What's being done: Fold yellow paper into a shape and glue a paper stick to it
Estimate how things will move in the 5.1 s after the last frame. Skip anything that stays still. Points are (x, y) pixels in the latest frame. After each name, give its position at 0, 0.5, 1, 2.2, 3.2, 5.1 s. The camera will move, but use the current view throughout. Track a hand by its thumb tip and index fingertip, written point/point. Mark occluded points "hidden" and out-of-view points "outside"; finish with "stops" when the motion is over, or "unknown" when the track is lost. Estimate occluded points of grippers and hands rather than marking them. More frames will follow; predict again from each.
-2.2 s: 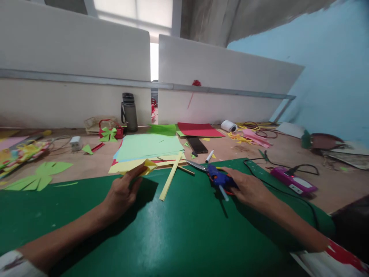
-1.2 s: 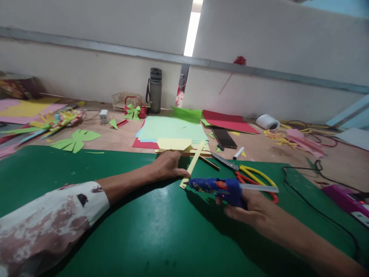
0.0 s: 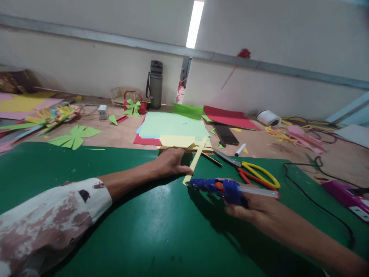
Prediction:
blue hot glue gun: (225, 189) (227, 189) (224, 187) (228, 190) (246, 172) (248, 195)
right hand: (226, 206)/(229, 212) (225, 205)/(225, 207) (226, 205)/(228, 210) (226, 204)/(225, 206) (270, 182)/(249, 163) unknown

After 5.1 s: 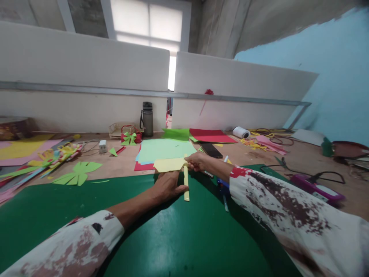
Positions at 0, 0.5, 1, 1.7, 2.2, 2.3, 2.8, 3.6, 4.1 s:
folded yellow paper shape: (169, 165) (168, 165) (168, 163) (179, 173) (180, 173) (180, 173) (172, 168) (177, 170) (182, 174)
long yellow paper strip: hidden (185, 172) (203, 154) (242, 160) (246, 160) (251, 156) (212, 157) (243, 155) (239, 176)
left hand: (187, 187)/(182, 174) (186, 187)/(183, 174) (175, 179)/(174, 160) (179, 181)/(180, 166) (181, 181)/(182, 167) (180, 181)/(181, 167) (173, 175)/(175, 163) (176, 178)/(179, 164) (182, 184)/(184, 169)

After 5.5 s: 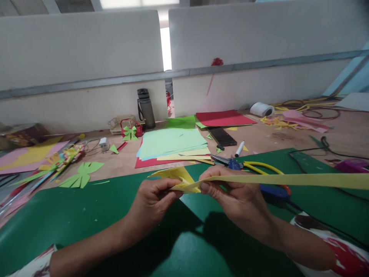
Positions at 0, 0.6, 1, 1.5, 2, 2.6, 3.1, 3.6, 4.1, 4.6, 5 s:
folded yellow paper shape: (180, 179) (181, 179) (181, 180) (181, 180) (182, 177) (179, 179) (177, 176) (177, 177) (179, 177) (180, 176) (175, 170)
long yellow paper strip: (265, 179) (266, 179) (266, 182) (265, 182) (263, 183) (264, 189) (261, 187) (266, 181) (258, 180) (238, 183) (232, 170)
left hand: (181, 191)/(186, 189) (183, 193)/(189, 192) (184, 193)/(190, 193) (184, 193)/(189, 194) (184, 193)/(188, 199) (185, 189)/(187, 200) (185, 190)/(182, 195) (186, 191)/(178, 203) (185, 189)/(182, 203) (190, 197)/(188, 202) (187, 190)/(171, 203)
right hand: (201, 182)/(201, 188) (198, 181)/(199, 188) (198, 185)/(199, 191) (197, 186)/(198, 193) (196, 187)/(197, 194) (193, 185)/(195, 193) (192, 185)/(192, 192) (193, 185)/(193, 193) (195, 184)/(194, 190) (195, 188)/(195, 195) (190, 180)/(191, 183)

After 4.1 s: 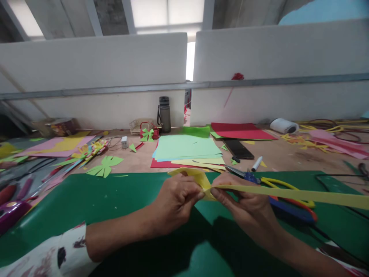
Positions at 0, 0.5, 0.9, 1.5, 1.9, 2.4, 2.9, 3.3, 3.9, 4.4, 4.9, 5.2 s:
folded yellow paper shape: (198, 180) (197, 179) (195, 172) (197, 175) (197, 177) (198, 178) (197, 178) (196, 179) (197, 178) stops
long yellow paper strip: (280, 192) (257, 193) (253, 179) (248, 173) (253, 180) (252, 178) (251, 176) (251, 179) (245, 180) (245, 176) stops
left hand: (203, 191)/(199, 204) (207, 200)/(204, 205) (205, 192)/(191, 201) (207, 193)/(196, 202) (209, 194)/(191, 204) (201, 193)/(195, 204) (202, 190)/(193, 201) (209, 198)/(195, 206) (203, 195)/(189, 202) (199, 200)/(195, 203) (204, 196)/(191, 203) (203, 197)/(194, 204)
right hand: (213, 188)/(211, 193) (212, 192)/(212, 199) (209, 183)/(210, 187) (209, 182)/(211, 186) (209, 182)/(211, 191) (212, 180)/(212, 186) (212, 180)/(212, 184) (209, 183)/(211, 190) (210, 179)/(210, 188) (212, 178)/(213, 182) (210, 181)/(213, 187) (210, 181)/(212, 186)

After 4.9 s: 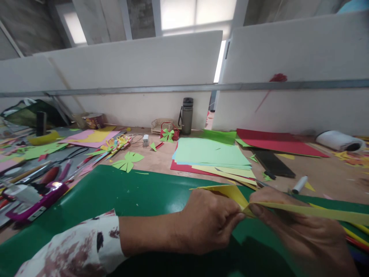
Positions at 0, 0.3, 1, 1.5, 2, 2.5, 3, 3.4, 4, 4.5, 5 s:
folded yellow paper shape: (234, 195) (233, 195) (234, 194) (231, 194) (238, 203) (239, 193) (233, 204) (237, 208) (236, 217) (234, 212) (238, 230)
long yellow paper strip: (306, 211) (304, 210) (306, 208) (311, 214) (334, 206) outside (343, 170) (315, 166) (312, 156) (288, 212) (243, 222)
left hand: (240, 218)/(224, 224) (239, 219)/(227, 225) (235, 219)/(231, 224) (233, 208)/(233, 217) (227, 200)/(234, 205) (183, 139)/(180, 149) (212, 177)/(218, 176) (218, 181)/(228, 174) (225, 216)/(226, 206) (221, 203)/(229, 207) (228, 217)/(235, 227)
right hand: (251, 203)/(254, 211) (252, 204)/(252, 209) (255, 200)/(256, 207) (258, 199)/(257, 209) (259, 193)/(255, 198) (262, 182)/(257, 188) (264, 182)/(258, 186) (267, 175)/(263, 183) (255, 180)/(251, 184) (259, 193)/(249, 181) (245, 205)/(228, 192)

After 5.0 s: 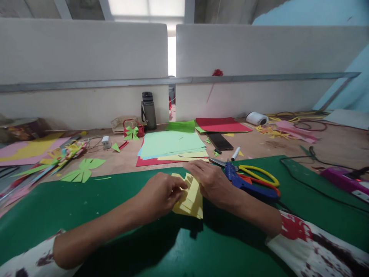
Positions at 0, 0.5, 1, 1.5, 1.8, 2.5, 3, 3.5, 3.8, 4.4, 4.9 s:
blue hot glue gun: (242, 182) (242, 182) (233, 181) (237, 174) (234, 168) (219, 169) (230, 179) (250, 190) stops
folded yellow paper shape: (190, 198) (188, 206) (186, 197) (186, 197) (185, 197) (187, 195) (185, 192) (184, 200) (184, 196) (184, 209) (186, 204)
long yellow paper strip: (194, 191) (190, 189) (188, 168) (185, 163) (182, 162) (186, 169) (200, 201) (201, 211) (202, 209) (234, 204) (210, 213)
left hand: (182, 190)/(188, 196) (190, 185)/(201, 190) (192, 166)/(194, 170) (188, 161)/(193, 169) (186, 158)/(189, 167) (189, 175)/(196, 177) (198, 232)/(210, 225) (200, 245)/(212, 244) (199, 227)/(205, 211) (184, 188)/(182, 188) (187, 181)/(183, 186)
right hand: (195, 177)/(182, 171) (192, 185)/(180, 172) (249, 191)/(236, 176) (254, 180)/(240, 163) (235, 172)/(231, 162) (223, 174)/(215, 162) (249, 184)/(232, 170) (211, 188)/(203, 171) (199, 184)/(188, 176) (202, 179)/(193, 167) (207, 190)/(187, 179)

